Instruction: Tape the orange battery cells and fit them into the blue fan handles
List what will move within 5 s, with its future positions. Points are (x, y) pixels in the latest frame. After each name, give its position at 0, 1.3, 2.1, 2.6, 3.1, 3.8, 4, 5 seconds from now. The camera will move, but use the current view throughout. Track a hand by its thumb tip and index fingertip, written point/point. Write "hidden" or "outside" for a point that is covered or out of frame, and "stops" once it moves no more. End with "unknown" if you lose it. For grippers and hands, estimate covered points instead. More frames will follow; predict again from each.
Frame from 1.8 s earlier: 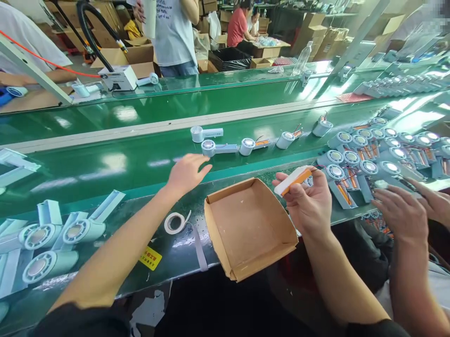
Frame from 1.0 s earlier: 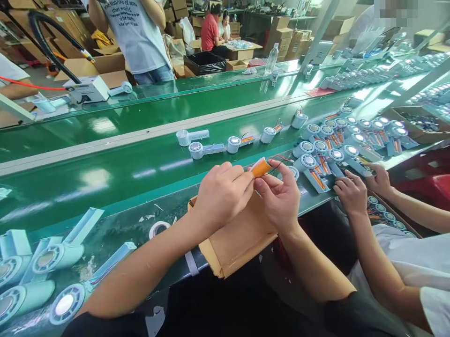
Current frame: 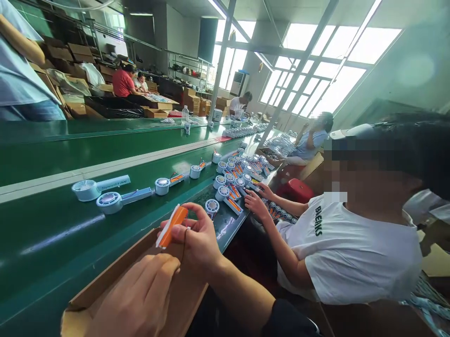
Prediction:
orange battery cell with white tape: (172, 227) (149, 199) (158, 203) hidden hidden hidden hidden hidden
light blue fan housing with round grille: (120, 199) (146, 213) (153, 208) (152, 199) (152, 198) (161, 185) (161, 185) hidden
light blue fan housing with open handle: (97, 187) (97, 187) (97, 187) (97, 187) (97, 187) (109, 203) outside outside
small shallow cardboard tray: (148, 286) (148, 286) (148, 286) (148, 286) (148, 286) (148, 286) (148, 286) outside
left hand: (158, 271)/(177, 264) (131, 216)/(137, 216) (143, 196)/(138, 187) unknown
right hand: (167, 233)/(178, 212) (146, 205)/(148, 193) (152, 211)/(145, 203) (150, 199)/(156, 198) (153, 203)/(154, 197) unknown

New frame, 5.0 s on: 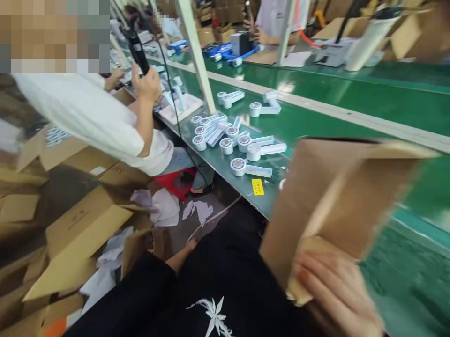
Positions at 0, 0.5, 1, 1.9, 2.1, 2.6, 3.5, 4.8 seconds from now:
small shallow cardboard tray: (337, 211) (227, 221) (195, 206) (190, 203) stops
deep cardboard box of battery cells: hidden (142, 259) (142, 259) (143, 255) (147, 251) (163, 228) (160, 221) (160, 221)
handful of orange battery cells: hidden hidden hidden (146, 257) (146, 257) (146, 257) (179, 241) (182, 245)
right hand: (306, 292)/(289, 277) (239, 261)/(224, 271) (197, 227)/(195, 227) (155, 236)/(158, 229) (165, 232)/(164, 234) (180, 208)/(181, 207) (185, 235)/(188, 238) (188, 251)/(187, 252)

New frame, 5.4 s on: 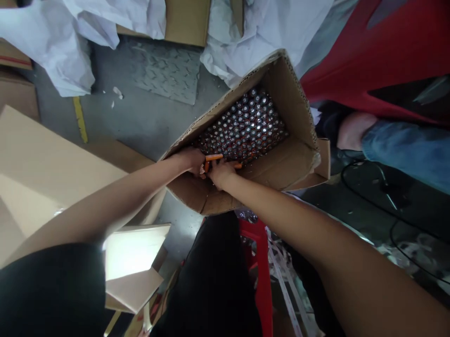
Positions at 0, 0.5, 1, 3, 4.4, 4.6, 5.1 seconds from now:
handful of orange battery cells: (210, 165) (209, 171) (209, 181) (311, 155) (311, 155) (311, 155) hidden
handful of orange battery cells: hidden hidden hidden (241, 156) (318, 199) (308, 180) hidden
left hand: (197, 179)/(197, 171) (196, 185)/(197, 180) (200, 195)/(201, 190) (210, 178)/(209, 174) (276, 183)/(273, 181) (247, 150)/(239, 146) (245, 160)/(237, 167)
right hand: (218, 188)/(209, 175) (223, 192)/(208, 182) (226, 192)/(209, 187) (228, 169)/(230, 164) (326, 188)/(314, 183) (312, 175)/(312, 173) (312, 149)/(309, 136)

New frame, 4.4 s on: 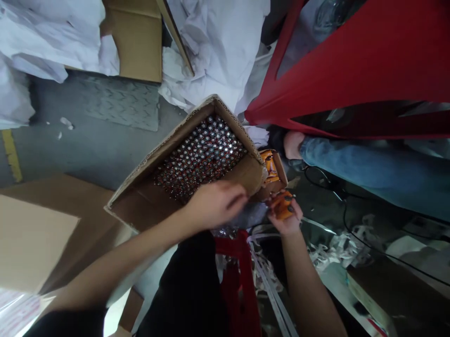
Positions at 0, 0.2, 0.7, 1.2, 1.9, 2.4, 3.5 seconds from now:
handful of orange battery cells: (283, 205) (274, 188) hidden hidden hidden hidden hidden
left hand: (241, 198)/(240, 196) (216, 169)/(209, 164) (213, 178)/(207, 186) (202, 172)/(200, 171) (208, 169)/(211, 169) (209, 173)/(215, 167) (215, 171)/(220, 165)
right hand: (286, 194)/(278, 191) (275, 183)/(277, 182) (260, 167)/(255, 156) (212, 163)/(211, 161) (204, 147)/(199, 137) (198, 149)/(194, 152) (194, 159)/(193, 156)

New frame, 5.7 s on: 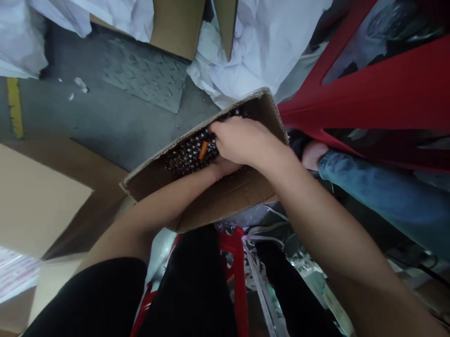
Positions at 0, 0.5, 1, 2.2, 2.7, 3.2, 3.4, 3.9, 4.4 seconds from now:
handful of orange battery cells: (205, 151) (205, 161) (206, 153) (204, 155) (204, 158) (207, 161) (200, 158) (198, 157) (300, 207)
right hand: (221, 141)/(214, 138) (210, 137)/(216, 127) (210, 146)/(211, 142) (211, 148)/(206, 145) (214, 154)/(210, 156) (214, 153)/(208, 153) (213, 153)/(210, 150) (213, 162)/(201, 157) (292, 212)/(287, 200)

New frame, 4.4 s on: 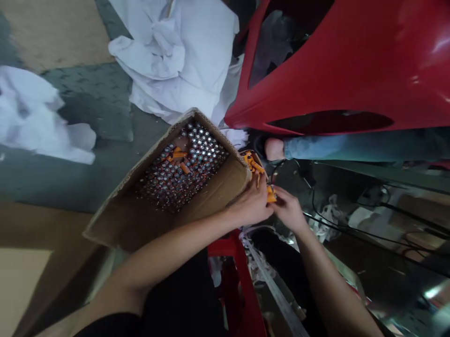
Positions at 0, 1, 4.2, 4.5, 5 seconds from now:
handful of orange battery cells: (270, 194) (257, 171) (257, 171) (257, 171) hidden
handful of orange battery cells: hidden (181, 155) (242, 186) hidden hidden
handful of orange battery cells: hidden hidden hidden (165, 162) (165, 192)
left hand: (266, 206)/(269, 181) (170, 188)/(174, 184) (178, 166)/(178, 166) (169, 175)/(171, 167) (166, 208)/(170, 198)
right hand: (266, 201)/(259, 192) (175, 168)/(170, 155) (240, 196)/(241, 180) (247, 188)/(233, 176) (175, 186)/(171, 168)

